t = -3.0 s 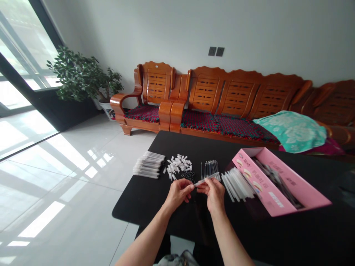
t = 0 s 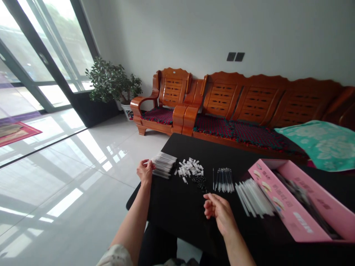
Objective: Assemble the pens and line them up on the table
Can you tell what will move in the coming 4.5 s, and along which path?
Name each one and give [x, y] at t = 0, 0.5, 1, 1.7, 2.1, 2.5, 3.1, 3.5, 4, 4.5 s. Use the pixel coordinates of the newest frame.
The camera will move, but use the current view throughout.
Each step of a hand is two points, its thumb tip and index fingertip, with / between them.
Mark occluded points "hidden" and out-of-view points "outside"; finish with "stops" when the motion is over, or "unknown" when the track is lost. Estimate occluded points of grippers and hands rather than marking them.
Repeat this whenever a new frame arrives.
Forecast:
translucent white pen barrel: hidden [239, 191] [232, 193] [227, 192] [228, 193] [230, 191] [233, 179] [233, 179] [213, 185] [218, 189]
thin black ink refill: [214, 179] [214, 179] [214, 179] [214, 179] [217, 177] [208, 180] [213, 187] [214, 187] [211, 187] hidden
right hand: [208, 192]/[205, 196] [235, 196]/[234, 199] [233, 194]/[233, 198] [227, 192]/[227, 196] [228, 192]/[228, 197] [230, 189]/[230, 194] [232, 178]/[232, 181] [233, 178]/[233, 182] [213, 184]/[212, 188] [222, 187]/[220, 188]

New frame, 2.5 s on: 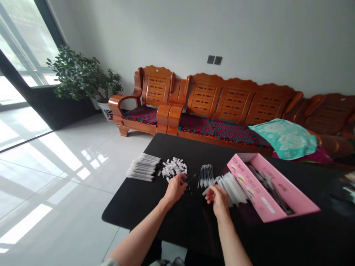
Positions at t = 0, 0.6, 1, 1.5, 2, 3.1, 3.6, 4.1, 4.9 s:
translucent white pen barrel: [211, 186] [213, 175] [213, 175] [195, 183] [199, 186] [198, 185] [202, 179] [200, 179] [200, 180]
thin black ink refill: [189, 179] [192, 185] [192, 185] [189, 186] hidden hidden hidden hidden hidden
left hand: [186, 184]/[187, 180] [187, 189]/[187, 191] [188, 190]/[187, 191] [189, 183]/[188, 180] [176, 180]/[178, 179] [184, 182]/[184, 182] [185, 184]/[186, 185] [186, 184]/[186, 186] [190, 187]/[186, 184]
right hand: [211, 185]/[211, 189] [212, 174]/[212, 176] [212, 174]/[213, 178] [194, 182]/[194, 186] [203, 184]/[201, 185] [199, 185]/[198, 186] [201, 181]/[201, 181] [198, 180]/[199, 181] [197, 180]/[199, 182]

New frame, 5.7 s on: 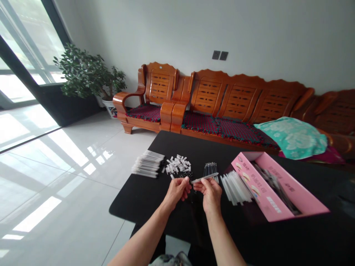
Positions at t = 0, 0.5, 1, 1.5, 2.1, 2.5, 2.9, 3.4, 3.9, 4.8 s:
translucent white pen barrel: [205, 177] [204, 177] [204, 177] [204, 178] [200, 185] [196, 184] [188, 182] [188, 182] [187, 181] [132, 163]
white pen cap: hidden hidden hidden hidden [167, 166] [168, 170] [175, 170] [179, 173] [182, 174] hidden
left hand: [190, 178]/[190, 187] [191, 179]/[190, 188] [193, 181]/[190, 187] [192, 181]/[190, 187] [169, 171]/[169, 169] [170, 172]/[171, 170] [177, 170]/[177, 168] [181, 170]/[182, 173] [184, 170]/[183, 172] [136, 155]/[136, 157]
right hand: [202, 178]/[202, 180] [201, 178]/[202, 179] [201, 178]/[202, 179] [201, 178]/[202, 179] [199, 185]/[200, 187] [197, 185]/[196, 186] [193, 185]/[192, 188] [192, 185]/[191, 189] [192, 183]/[192, 188] [199, 187]/[197, 190]

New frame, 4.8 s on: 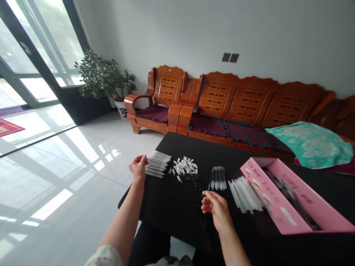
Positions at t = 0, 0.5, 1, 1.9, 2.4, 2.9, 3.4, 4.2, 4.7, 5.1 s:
translucent white pen barrel: [141, 162] [141, 161] [145, 160] [143, 199] [149, 179] [151, 177] stops
translucent white pen barrel: hidden hidden [233, 190] [232, 191] [231, 191] [229, 191] [227, 191] [227, 190] [231, 172] [230, 172]
thin black ink refill: [210, 180] [210, 180] [210, 180] [210, 180] [210, 180] [210, 180] [210, 180] [202, 171] [204, 183] [203, 184]
left hand: [145, 155]/[145, 156] [144, 158]/[144, 158] [147, 158]/[146, 155] [162, 191]/[165, 184] [158, 180]/[160, 181] [165, 179]/[168, 177] [212, 190]/[208, 188] [193, 179]/[193, 182] [191, 192]/[191, 194] [191, 192]/[192, 195]
right hand: [206, 191]/[204, 193] [208, 193]/[206, 197] [234, 196]/[233, 198] stops

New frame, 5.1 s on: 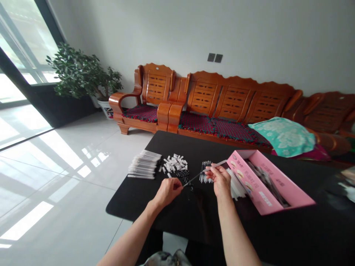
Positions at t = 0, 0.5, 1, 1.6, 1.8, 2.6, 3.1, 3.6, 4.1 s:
translucent white pen barrel: [216, 165] [212, 164] [192, 168] [196, 178] [193, 181] [197, 173] [202, 170] [201, 172] [200, 172]
thin black ink refill: [192, 179] [191, 177] [185, 175] hidden hidden hidden hidden hidden hidden
small black pen end plug: hidden hidden hidden hidden hidden [181, 175] [188, 175] [186, 177] [186, 177]
left hand: [181, 187]/[181, 190] [180, 184]/[181, 186] [183, 177]/[182, 181] [174, 175]/[177, 174] [176, 176]/[179, 174] [183, 175]/[181, 176] [186, 177]/[187, 175] [185, 177]/[184, 177] [186, 178]/[184, 178]
right hand: [211, 167]/[213, 165] [208, 166]/[209, 165] [190, 170]/[190, 168] [195, 180]/[195, 172] [193, 183]/[191, 174] [195, 176]/[197, 172] [199, 171]/[203, 171] [196, 172]/[200, 173] [196, 173]/[199, 173]

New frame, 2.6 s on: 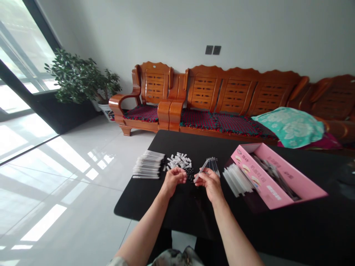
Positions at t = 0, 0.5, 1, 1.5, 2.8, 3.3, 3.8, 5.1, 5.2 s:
small black pen end plug: [185, 174] [193, 173] [191, 175] [190, 175] [191, 175] [191, 175] [190, 177] hidden hidden
left hand: [187, 173]/[185, 174] [190, 175]/[192, 173] [190, 175]/[188, 176] [191, 177]/[189, 176] [191, 174]/[190, 178] [190, 173]/[191, 179] [190, 173]/[190, 180] [170, 171]/[170, 168] [170, 172]/[171, 168]
right hand: [199, 173]/[201, 170] [203, 169]/[207, 168] [201, 169]/[205, 170] [200, 170]/[204, 171] [200, 170]/[203, 171] [199, 171]/[202, 172] [198, 171]/[202, 172] [197, 177]/[198, 178] [197, 177]/[198, 179]

